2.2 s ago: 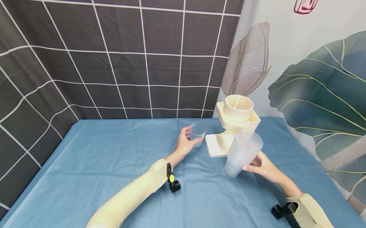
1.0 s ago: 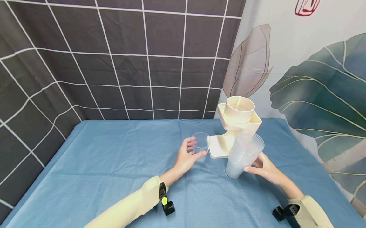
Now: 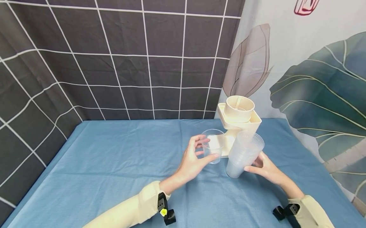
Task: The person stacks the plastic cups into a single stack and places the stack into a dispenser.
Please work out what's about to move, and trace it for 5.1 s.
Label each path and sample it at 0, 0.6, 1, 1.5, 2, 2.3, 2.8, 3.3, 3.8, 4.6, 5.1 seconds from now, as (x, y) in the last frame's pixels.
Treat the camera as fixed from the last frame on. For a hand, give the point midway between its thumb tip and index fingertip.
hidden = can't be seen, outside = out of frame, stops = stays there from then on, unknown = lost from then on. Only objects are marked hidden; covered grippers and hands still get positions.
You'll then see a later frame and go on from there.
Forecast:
clear plastic cup: (213, 145) (223, 135) (231, 127) (239, 124) (250, 126) (249, 129) (250, 133) (251, 139) (250, 145) (249, 147) hidden
left hand: (213, 145) (225, 135) (232, 125) (239, 122) (249, 125) (247, 125) (248, 128) (249, 132) (250, 137) (247, 140) (242, 151)

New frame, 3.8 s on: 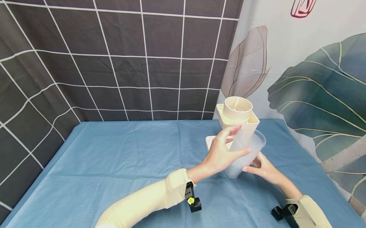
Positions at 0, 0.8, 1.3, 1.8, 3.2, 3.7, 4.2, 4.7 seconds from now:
stack of clear plastic cups: (242, 158) (243, 157) (243, 155) (243, 155) (256, 122) (261, 93) (260, 69) (251, 72)
left hand: (248, 138) (245, 140) (240, 151) (237, 158) (244, 130) (247, 102) (246, 79) (240, 81)
right hand: (246, 156) (246, 155) (246, 156) (246, 158) (258, 127) (264, 99) (263, 75) (254, 78)

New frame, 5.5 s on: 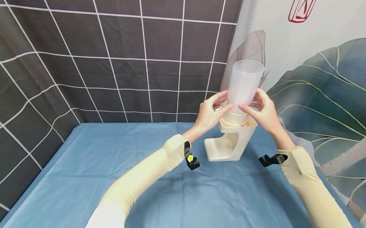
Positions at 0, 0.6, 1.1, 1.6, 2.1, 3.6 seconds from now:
stack of clear plastic cups: (243, 89) (239, 96) (239, 100) (239, 100) (242, 100) (240, 107)
left hand: (233, 98) (230, 106) (230, 110) (228, 101) (252, 84) (251, 100)
right hand: (247, 97) (244, 103) (243, 106) (245, 109) (244, 114) (244, 116)

